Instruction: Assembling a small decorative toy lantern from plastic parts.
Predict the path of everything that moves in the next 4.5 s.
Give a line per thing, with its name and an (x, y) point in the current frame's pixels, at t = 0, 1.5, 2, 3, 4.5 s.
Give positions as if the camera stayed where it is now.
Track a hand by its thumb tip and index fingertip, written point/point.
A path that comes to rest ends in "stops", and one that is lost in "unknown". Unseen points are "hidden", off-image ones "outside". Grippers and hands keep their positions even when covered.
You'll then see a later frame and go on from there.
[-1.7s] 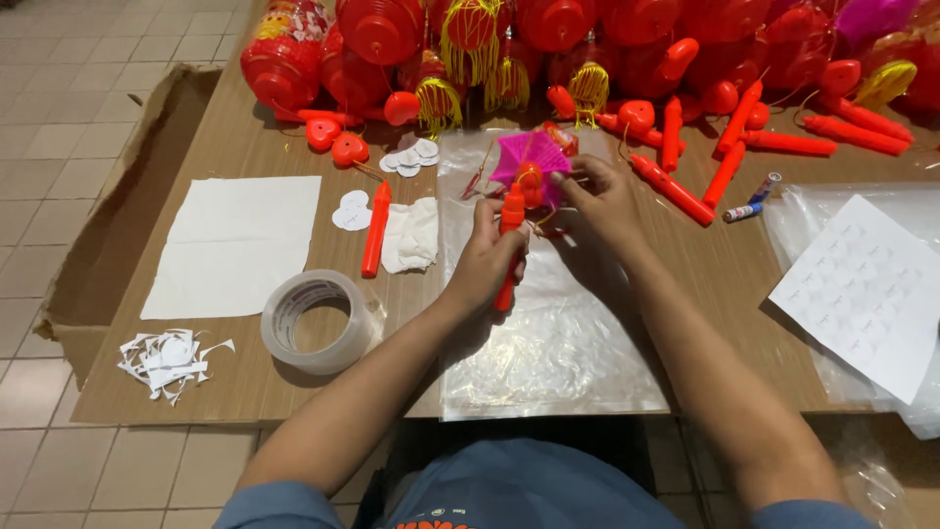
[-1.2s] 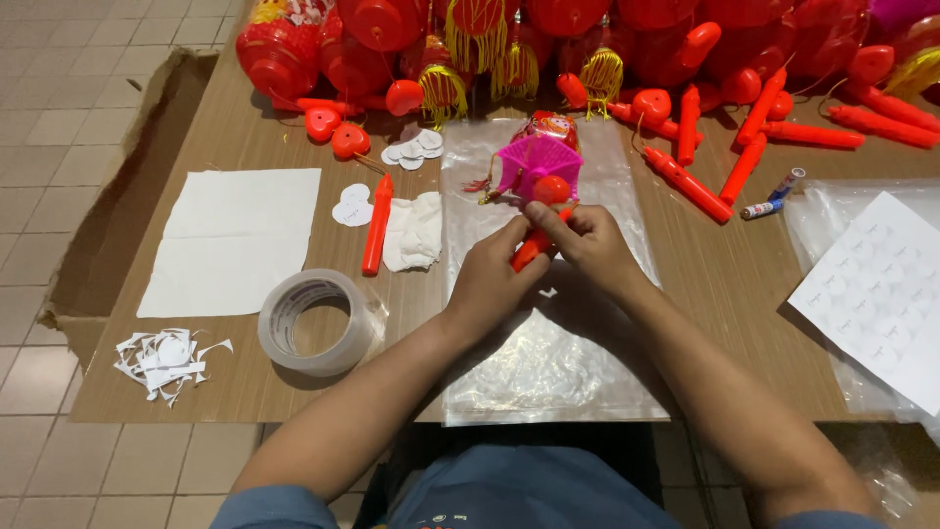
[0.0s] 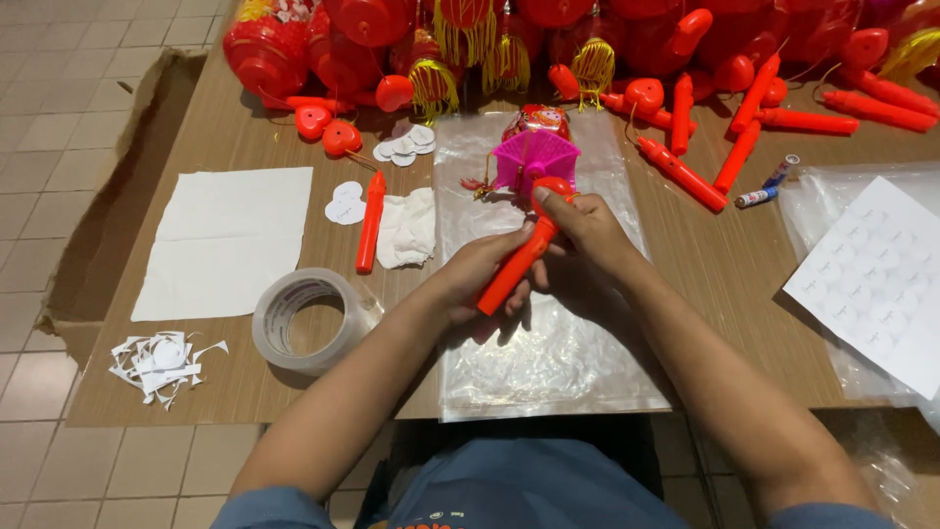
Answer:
red plastic lantern handle: (514, 270) (505, 262) (509, 263) (497, 250) (504, 254)
small red handle cap: (545, 226) (533, 216) (536, 214) (579, 238) (579, 238)
blue and white battery: (756, 197) (756, 197) (756, 197) hidden (649, 147)
left hand: (534, 223)/(549, 247) (512, 190)/(535, 262) (530, 224)/(536, 236) (502, 198)/(533, 217) (514, 205)/(532, 215)
right hand: (532, 193)/(552, 245) (533, 186)/(544, 215) (533, 190)/(542, 216) (757, 130)/(768, 126) (646, 161)/(670, 129)

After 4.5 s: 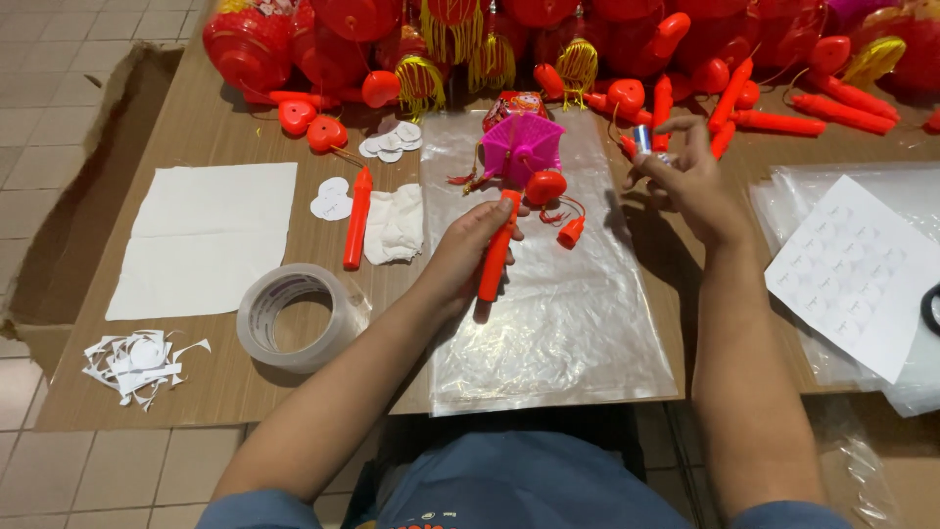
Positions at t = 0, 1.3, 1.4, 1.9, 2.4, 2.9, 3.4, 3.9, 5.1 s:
red plastic lantern handle: (498, 247) (523, 240) (522, 240) (523, 237) (532, 226) (599, 197) (578, 214) (565, 216) (540, 220)
small red handle cap: (571, 232) (571, 232) (571, 232) (571, 232) (571, 232) (571, 232) (536, 241) (508, 199) (498, 219)
blue and white battery: (642, 141) (568, 199) (561, 205) (547, 213) (542, 215) (583, 182) (568, 198) (541, 194) hidden
left hand: (509, 198)/(526, 209) (545, 245)/(540, 224) (545, 246)/(539, 223) (546, 242)/(539, 223) (547, 239)/(541, 198) (516, 215)/(522, 188) (542, 245)/(547, 214) (517, 216)/(514, 188) (511, 216)/(503, 212)
right hand: (636, 156)/(659, 126) (577, 188)/(566, 172) (571, 192)/(564, 175) (559, 214)/(552, 179) (526, 257)/(512, 246) (576, 232)/(568, 213) (557, 244)/(538, 220) (549, 236)/(543, 207) (541, 239)/(530, 212)

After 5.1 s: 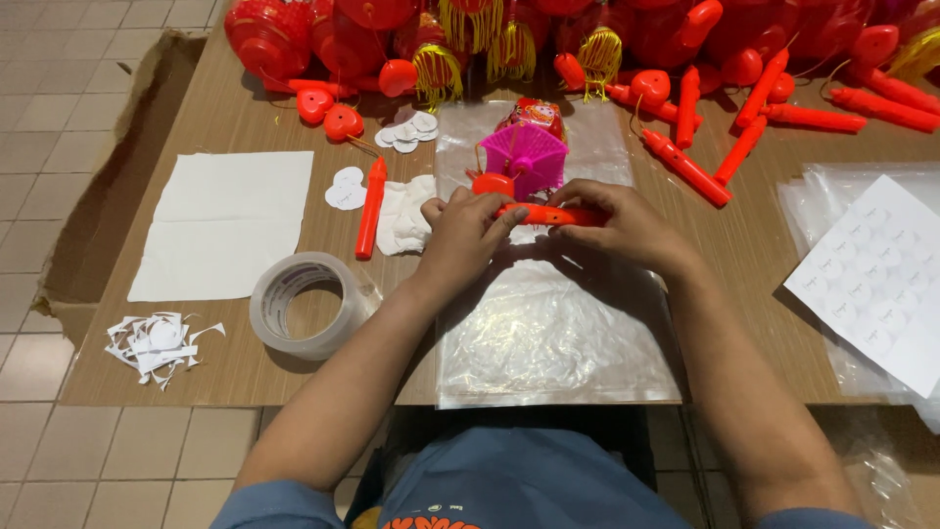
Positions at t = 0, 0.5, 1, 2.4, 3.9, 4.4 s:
left hand: (525, 211)/(517, 206) (525, 222)/(522, 199) (527, 225)/(526, 201) (517, 201)/(508, 221) (524, 220)/(526, 194) (525, 216)/(527, 188)
right hand: (555, 235)/(545, 207) (552, 233)/(541, 216) (565, 243)/(572, 213) (559, 227)/(558, 202) (568, 233)/(570, 206) (564, 229)/(569, 198)

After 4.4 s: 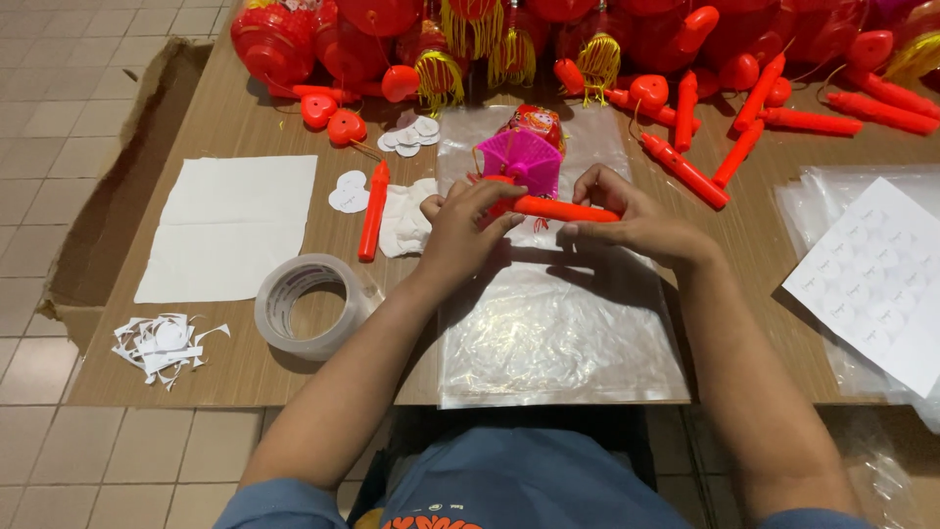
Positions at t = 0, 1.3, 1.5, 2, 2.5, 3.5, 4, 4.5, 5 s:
red toy lantern with pink roof: (524, 151) (524, 151) (524, 151) (524, 151) (524, 151) (523, 190) (546, 219) (532, 209) (506, 197)
red plastic lantern handle: (566, 212) (549, 215) (547, 216) (546, 220) (558, 232) (607, 198) (617, 198) (612, 175) (592, 185)
small red handle cap: (505, 204) (507, 210) (507, 211) (509, 214) (527, 198) (569, 162) (591, 153) (585, 125) (564, 139)
left hand: (524, 218)/(525, 190) (529, 218)/(526, 195) (522, 214)/(519, 202) (530, 223)/(527, 201) (531, 225)/(536, 197) (483, 230)/(454, 160) (538, 244)/(524, 174) (511, 204)/(496, 198) (495, 179)/(475, 188)
right hand: (562, 230)/(567, 200) (562, 213)/(558, 218) (566, 213)/(556, 211) (561, 225)/(554, 236) (564, 225)/(542, 228) (612, 193)/(581, 193) (635, 196)/(596, 185) (623, 172)/(592, 164) (587, 168)/(575, 175)

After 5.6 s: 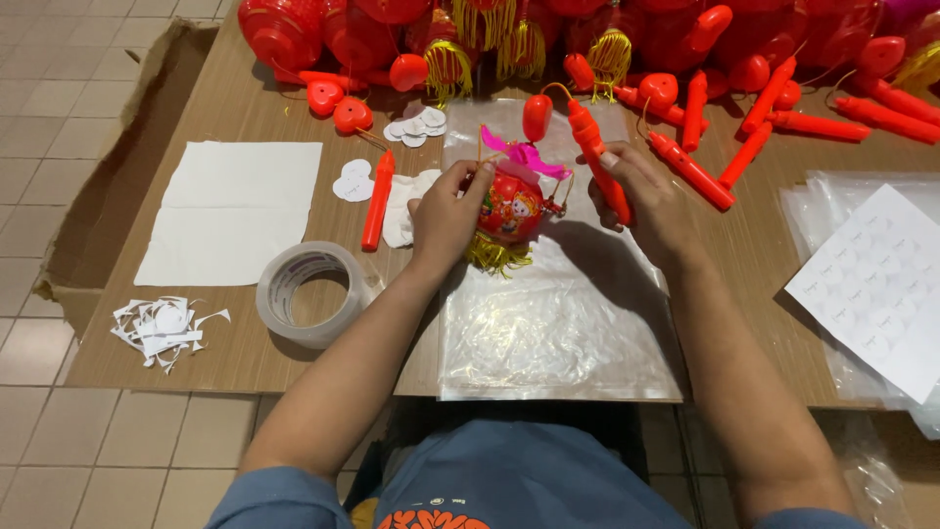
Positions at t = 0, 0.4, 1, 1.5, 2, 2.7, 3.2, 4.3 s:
red toy lantern with pink roof: (511, 195) (512, 176) (504, 156) (497, 153) (494, 136) stops
red plastic lantern handle: (604, 170) (605, 171) (600, 177) (601, 179) (559, 195) (545, 215) (544, 230) (533, 208)
small red handle cap: (580, 118) (582, 119) (573, 133) (576, 138) (534, 165) (506, 183) (510, 183) (498, 178)
left hand: (494, 162)/(492, 173) (494, 167)/(476, 144) (491, 197)/(485, 131) (483, 189)/(469, 131) (518, 182)/(514, 175) (521, 187)/(531, 175) (523, 180)/(530, 174) (519, 176)/(516, 180)
right hand: (602, 158)/(588, 158) (605, 160)/(590, 157) (595, 166)/(585, 166) (596, 166)/(587, 170) (557, 230)/(547, 188) (547, 231)/(519, 203) (546, 223)/(516, 223) (518, 231)/(537, 223)

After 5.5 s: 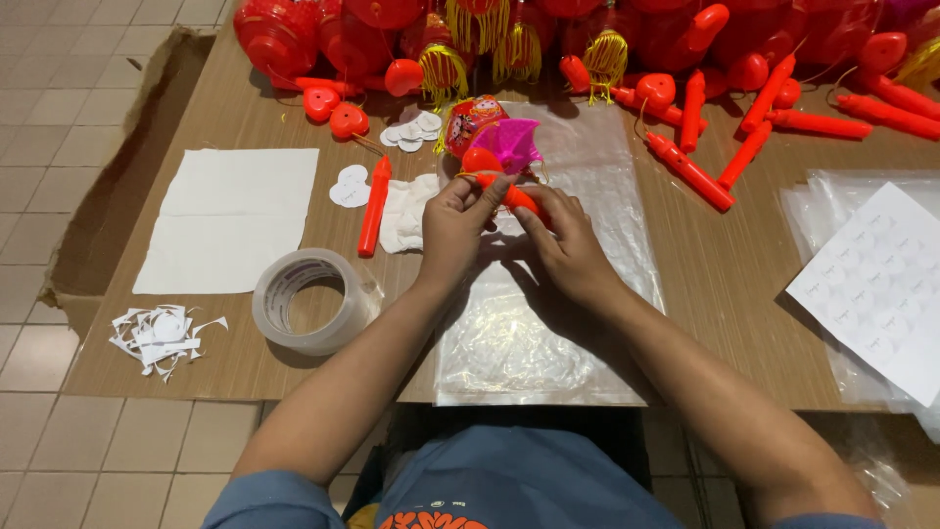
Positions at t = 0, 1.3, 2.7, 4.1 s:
red plastic lantern handle: (521, 201) (533, 219) (534, 228) (587, 178)
small red handle cap: (489, 182) (495, 193) (507, 182) (522, 194)
left hand: (507, 179)/(501, 185) (519, 187)/(510, 200) (522, 192)/(515, 188) (483, 168)/(520, 197)
right hand: (516, 210)/(514, 190) (514, 226)/(524, 201) (515, 229)/(533, 221) (553, 202)/(544, 187)

